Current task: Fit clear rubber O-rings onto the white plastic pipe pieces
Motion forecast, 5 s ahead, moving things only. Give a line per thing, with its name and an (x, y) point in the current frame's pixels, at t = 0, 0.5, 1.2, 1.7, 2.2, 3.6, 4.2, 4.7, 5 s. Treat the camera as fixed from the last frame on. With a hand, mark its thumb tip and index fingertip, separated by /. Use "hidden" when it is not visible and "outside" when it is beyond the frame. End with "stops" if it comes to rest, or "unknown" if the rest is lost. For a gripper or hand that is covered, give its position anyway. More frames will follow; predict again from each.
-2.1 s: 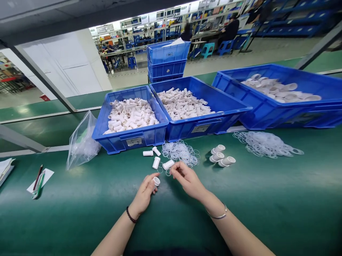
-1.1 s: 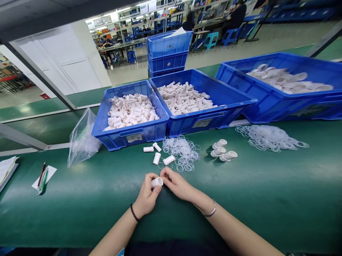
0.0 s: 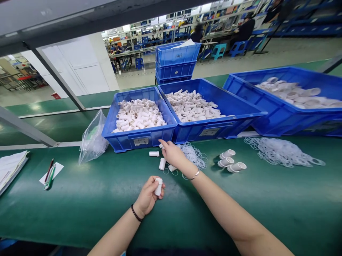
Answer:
white plastic pipe piece: (158, 187) (163, 184) (158, 182) (162, 189) (159, 183) (177, 160) (217, 149) stops
white plastic pipe piece: (172, 168) (172, 168) (172, 168) (172, 168) (172, 168) (172, 168) (172, 168) (178, 164) (177, 165)
left hand: (159, 180)/(160, 181) (165, 186)/(162, 177) (162, 186)/(160, 174) (166, 192)/(165, 188) (158, 182)/(160, 180) (157, 180)/(159, 175) (165, 178)/(168, 172) (176, 170)/(179, 165) (175, 171)/(178, 162)
right hand: (164, 150)/(160, 143) (166, 183)/(158, 175) (172, 176)/(172, 180) (168, 181)/(166, 184) (165, 179)/(164, 182) (185, 166)/(180, 163) (197, 158)/(196, 159) (186, 163)/(184, 164) (186, 164)/(183, 164)

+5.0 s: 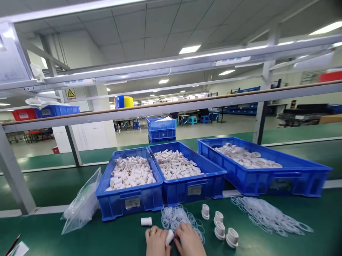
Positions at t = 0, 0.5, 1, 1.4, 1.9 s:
white plastic pipe piece: (169, 237) (153, 245) (155, 255) outside (152, 252)
left hand: (168, 249)/(170, 233) (160, 245)/(155, 226) outside/(158, 247) outside (152, 249)/(154, 250)
right hand: (180, 236)/(177, 237) (170, 237)/(168, 239) (160, 252)/(160, 251) (160, 250)/(159, 253) (158, 249)/(154, 251)

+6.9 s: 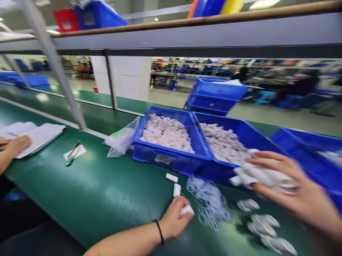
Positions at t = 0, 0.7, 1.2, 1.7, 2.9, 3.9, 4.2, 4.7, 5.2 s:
white plastic pipe piece: (187, 211) (179, 198) (181, 199) (169, 186) (184, 219) (185, 224) (190, 232) (192, 233) (191, 239)
handful of white pipe pieces: (262, 176) (186, 189) stops
clear rubber O-ring: hidden hidden hidden hidden hidden (202, 229) (202, 224) (209, 226) hidden
left hand: (196, 220)/(193, 213) (180, 196)/(182, 199) (181, 200)/(182, 200) (168, 186)/(167, 182) (187, 224)/(186, 209) (189, 228)/(187, 218) (194, 239)/(196, 229) (195, 240)/(197, 231) (195, 246)/(193, 240)
right hand: (251, 175)/(246, 164) (188, 197)/(185, 182) (188, 205)/(191, 189) (198, 213)/(197, 207) (214, 219)/(208, 216) (209, 232)/(205, 233) (210, 231)/(207, 231) (215, 230)/(212, 230) (202, 236)/(198, 235)

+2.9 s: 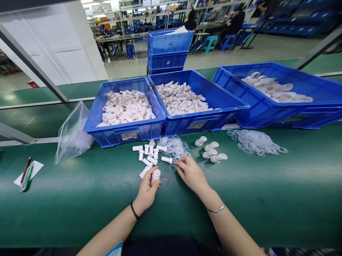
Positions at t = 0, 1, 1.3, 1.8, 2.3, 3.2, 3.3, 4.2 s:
white plastic pipe piece: (156, 176) (156, 180) (161, 184) (163, 183) (163, 188) (159, 186) (158, 183) (212, 163)
left hand: (158, 179)/(157, 168) (159, 181)/(158, 174) (164, 187)/(164, 179) (166, 186)/(167, 179) (167, 190)/(165, 187) (157, 175)/(159, 174) (154, 173)/(156, 173) (154, 181)/(155, 175)
right hand: (177, 164)/(174, 163) (175, 175)/(173, 177) (175, 174)/(173, 175) (177, 172)/(175, 173) (170, 181)/(167, 183) (165, 180)/(164, 178) (163, 191)/(163, 188) (208, 162)/(210, 160)

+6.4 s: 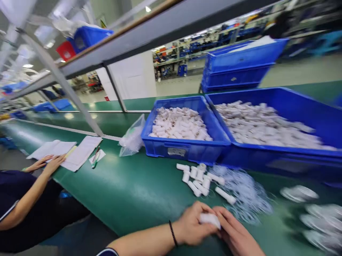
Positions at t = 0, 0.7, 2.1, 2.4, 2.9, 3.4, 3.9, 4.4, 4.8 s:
white plastic pipe piece: (209, 220) (201, 213) (203, 210) (203, 209) (202, 209) (203, 213) (208, 223) (203, 212) (203, 215)
clear rubber O-ring: hidden hidden hidden hidden (242, 214) (213, 216) hidden hidden hidden
left hand: (221, 233)/(213, 218) (203, 206)/(204, 212) (201, 207)/(203, 197) (203, 210)/(202, 197) (203, 206)/(202, 195) (211, 225)/(205, 208) (210, 231)/(211, 223) (202, 207)/(204, 209) (203, 206)/(205, 211)
right hand: (216, 213)/(211, 219) (222, 211)/(217, 207) (211, 216)/(208, 212) (211, 217)/(203, 211) (244, 213)/(243, 210) (220, 214)/(217, 215) (214, 213)/(211, 215) (211, 210)/(207, 212) (210, 211)/(207, 213)

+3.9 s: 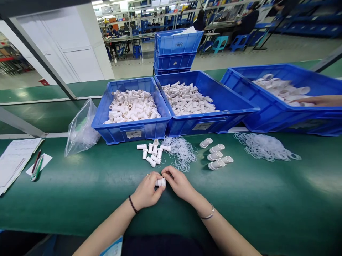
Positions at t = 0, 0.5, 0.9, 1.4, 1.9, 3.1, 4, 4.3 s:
white plastic pipe piece: (160, 183) (156, 177) (156, 179) (155, 172) (242, 148) (244, 157) stops
white plastic pipe piece: (151, 161) (151, 161) (151, 161) (151, 161) (151, 161) (134, 159) (156, 174) (157, 176)
clear rubber O-ring: hidden hidden hidden hidden hidden (170, 170) (170, 168) (163, 175)
left hand: (162, 187)/(163, 181) (156, 173)/(158, 173) (156, 172)/(158, 174) (149, 168)/(152, 169) (151, 170)/(151, 165) (137, 160)/(134, 153) (160, 178)/(157, 169) (160, 179)/(158, 174)
right hand: (164, 173)/(162, 175) (161, 173)/(159, 175) (162, 173)/(160, 175) (162, 180)/(156, 176) (241, 150)/(243, 149) (174, 167)/(172, 169) (172, 167)/(172, 168) (165, 173)/(164, 175)

